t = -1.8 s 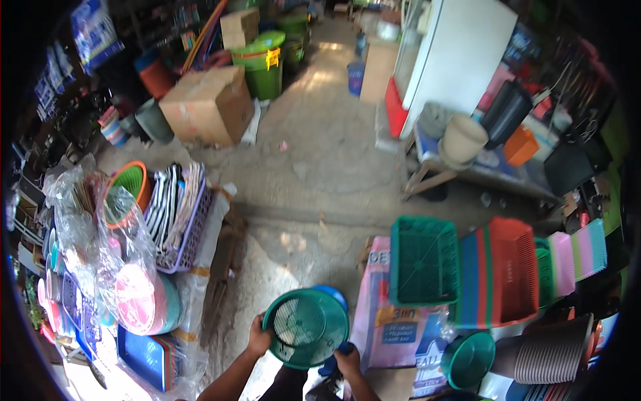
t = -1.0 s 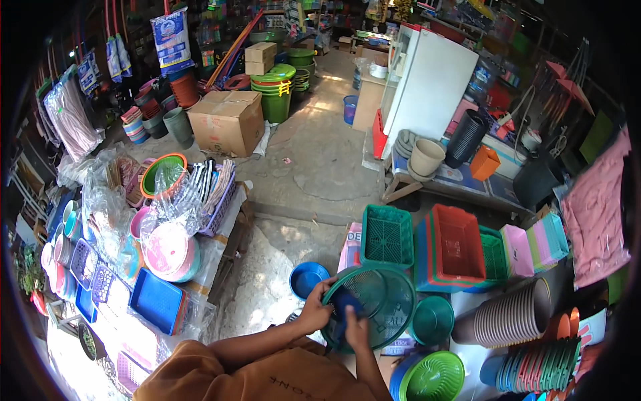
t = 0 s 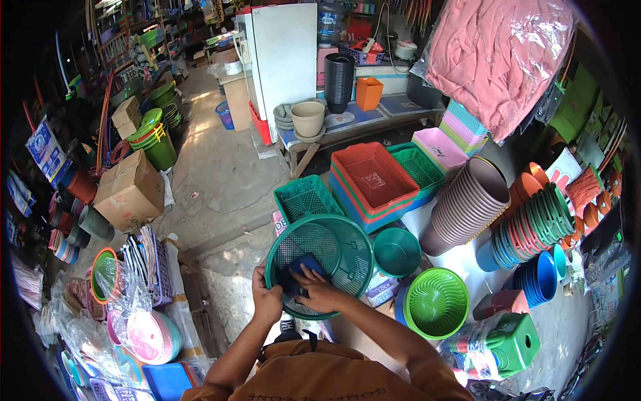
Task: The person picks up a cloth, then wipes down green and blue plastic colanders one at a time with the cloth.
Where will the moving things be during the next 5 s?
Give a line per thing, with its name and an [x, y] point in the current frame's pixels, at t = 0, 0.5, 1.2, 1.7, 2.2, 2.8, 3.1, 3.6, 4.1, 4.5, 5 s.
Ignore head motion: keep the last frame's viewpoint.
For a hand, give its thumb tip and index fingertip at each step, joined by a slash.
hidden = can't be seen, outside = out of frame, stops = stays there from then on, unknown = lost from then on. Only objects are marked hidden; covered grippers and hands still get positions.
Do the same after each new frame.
green plastic colander: [320, 265] [320, 286] [339, 287] [311, 266] [325, 285] [327, 278] [335, 281] [319, 312] [318, 274] [323, 302] [322, 295]
dark blue cloth: [303, 271] [325, 250] [319, 278] [304, 312] [368, 259] [317, 317] [330, 326] [352, 293] [327, 307] [340, 267] [334, 258]
left hand: [280, 289]/[272, 273] [281, 289]/[282, 274] [302, 291]/[298, 293] [280, 290]/[273, 286] [290, 302]/[282, 291] [294, 285]/[294, 291] [299, 295]/[289, 289] [312, 328]/[305, 320] [309, 294]/[309, 291] [313, 308]/[313, 306] [314, 297]/[314, 296]
right hand: [297, 293]/[291, 274] [339, 267]/[325, 250] [329, 267]/[311, 265] [312, 340]/[305, 314] [376, 272]/[384, 250] [333, 338]/[322, 312] [350, 334]/[335, 317] [372, 302]/[362, 284] [325, 333]/[310, 310] [336, 275]/[335, 262] [331, 269]/[330, 252]

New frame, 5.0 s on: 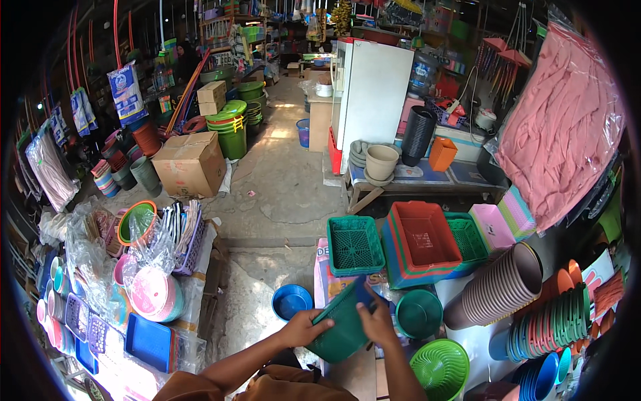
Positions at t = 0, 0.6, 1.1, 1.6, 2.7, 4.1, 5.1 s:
green plastic colander: [340, 325] [307, 213] [333, 249] [329, 313] [350, 333] [423, 301] [419, 314]
dark blue cloth: [365, 296] [345, 257] [343, 272] [361, 281] [397, 311] [390, 329] [384, 348]
left hand: [332, 323]/[332, 324] [333, 177]/[312, 120] [334, 221]/[332, 229] [331, 293]/[330, 293] [325, 301]/[333, 307] [398, 306]/[395, 292] [397, 310]/[397, 298]
right hand: [358, 305]/[363, 290] [338, 279]/[351, 250] [315, 294]/[329, 263] [356, 285]/[357, 276] [386, 320]/[394, 307] [416, 327]/[420, 328] [391, 341]/[413, 341]

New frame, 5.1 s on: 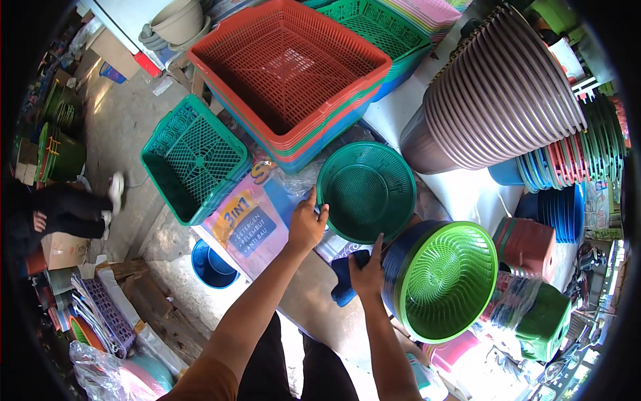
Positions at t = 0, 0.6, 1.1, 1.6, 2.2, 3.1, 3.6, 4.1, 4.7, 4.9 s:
dark blue cloth: [347, 279] [272, 326] [251, 280] [252, 275] [242, 297] [259, 376] [228, 367] [218, 317] [149, 316] [172, 301]
blue plastic colander: [214, 264] [214, 264] [214, 264] [217, 262] [201, 276] [169, 338] outside outside [122, 373] [105, 355]
left hand: [326, 207]/[312, 186] [235, 303]/[229, 297] [211, 283]/[203, 281] [214, 281]/[209, 282] [195, 288]/[192, 289] [168, 349]/[148, 329] [198, 398]/[176, 383] [173, 389]/[152, 369] [128, 359]/[108, 343] [118, 351]/[98, 331]
right hand: [350, 260]/[384, 238] [262, 321]/[273, 309] [240, 266]/[251, 261] [248, 259]/[256, 256] [235, 277]/[246, 273] [261, 381]/[259, 350] [234, 386]/[220, 369] [232, 333]/[214, 303] [162, 346]/[139, 314] [187, 338]/[171, 309]

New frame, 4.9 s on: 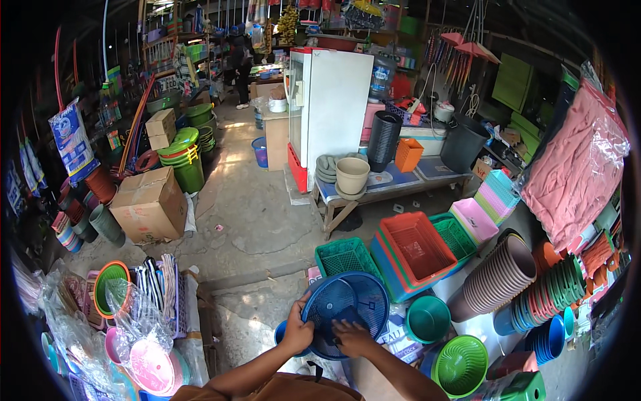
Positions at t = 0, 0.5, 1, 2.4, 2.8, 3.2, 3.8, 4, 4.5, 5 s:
dark blue cloth: [346, 322] [324, 307] [319, 332] [317, 294] [310, 327] [317, 314] [343, 303] [339, 303] [316, 307] [317, 324]
blue plastic colander: [347, 313] [351, 311] [329, 305] [323, 265] [326, 292] [337, 308] [325, 322] [325, 322] [332, 315] [339, 311]
left hand: [311, 324]/[312, 307] [314, 326]/[315, 308] [292, 315]/[291, 297] [295, 214]/[281, 193] [295, 304]/[290, 276] [300, 321]/[301, 293] [293, 323]/[298, 295] [295, 323]/[300, 295] [298, 319]/[300, 295] [304, 308]/[302, 295]
right hand: [337, 344]/[333, 328] [321, 309]/[328, 292] [319, 342]/[324, 340] [331, 314]/[328, 296] [317, 341]/[314, 326] [304, 320]/[303, 320] [342, 321]/[338, 304] [338, 316]/[335, 298] [314, 304]/[305, 305] [313, 315]/[311, 310]

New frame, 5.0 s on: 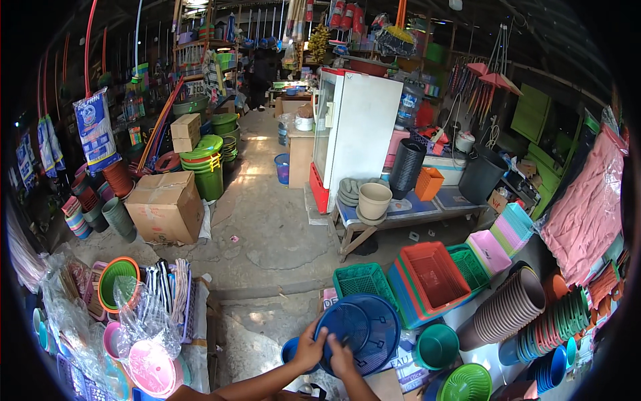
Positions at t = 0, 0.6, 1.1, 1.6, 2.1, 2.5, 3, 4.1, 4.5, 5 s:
dark blue cloth: [335, 345] [387, 327] [320, 354] [356, 367] [372, 339] [368, 333] [387, 318] [385, 326] [345, 320] [378, 335]
blue plastic colander: [358, 334] [350, 342] [351, 334] [346, 334] [328, 341] [346, 349] [353, 351] [345, 352] [326, 339] [345, 358]
left hand: [324, 329]/[322, 317] [315, 340]/[317, 317] [320, 330]/[316, 317] [321, 361]/[324, 345] [330, 348]/[328, 345] [334, 348]/[335, 347] [329, 359]/[330, 355] [315, 325]/[324, 329] [313, 321]/[321, 324] [328, 335]/[334, 339]
right hand: [333, 336]/[329, 331] [378, 345]/[397, 323] [312, 361]/[318, 338] [362, 378]/[354, 366] [363, 366]/[370, 337] [346, 345]/[357, 323] [384, 320]/[377, 324] [397, 321]/[383, 321] [332, 348]/[335, 326] [370, 343]/[380, 331]

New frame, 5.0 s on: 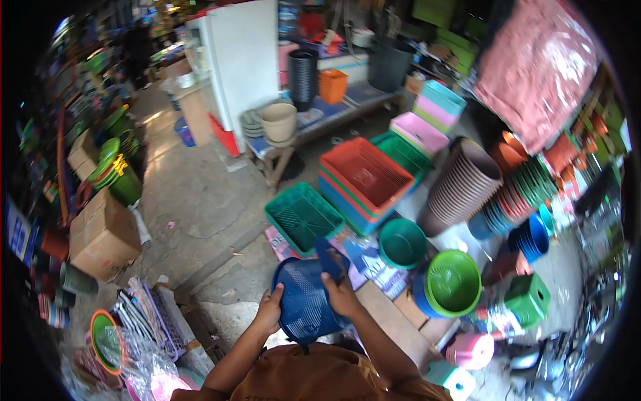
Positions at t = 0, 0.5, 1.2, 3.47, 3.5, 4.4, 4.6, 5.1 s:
dark blue cloth: [330, 263] [366, 315] [403, 275] [312, 313] [312, 313] [305, 319] [306, 318] [337, 322]
blue plastic colander: [311, 299] [342, 285] [406, 241] stops
blue plastic colander: [197, 366] [197, 366] [197, 366] [289, 308] [288, 308] [280, 311] [277, 309] [292, 303]
left hand: [280, 283]/[290, 284] [347, 320]/[351, 310] [388, 254]/[377, 242] [271, 318]/[267, 319] [271, 317]/[266, 318] [258, 316]/[254, 315] [253, 317]/[251, 309] [269, 323]/[260, 311]
right hand: [325, 275]/[331, 256] [371, 300]/[376, 297] [410, 266]/[417, 267] [309, 307]/[316, 306] [309, 307]/[316, 306] [302, 312]/[310, 307] [302, 312]/[311, 309] [342, 315]/[339, 313]

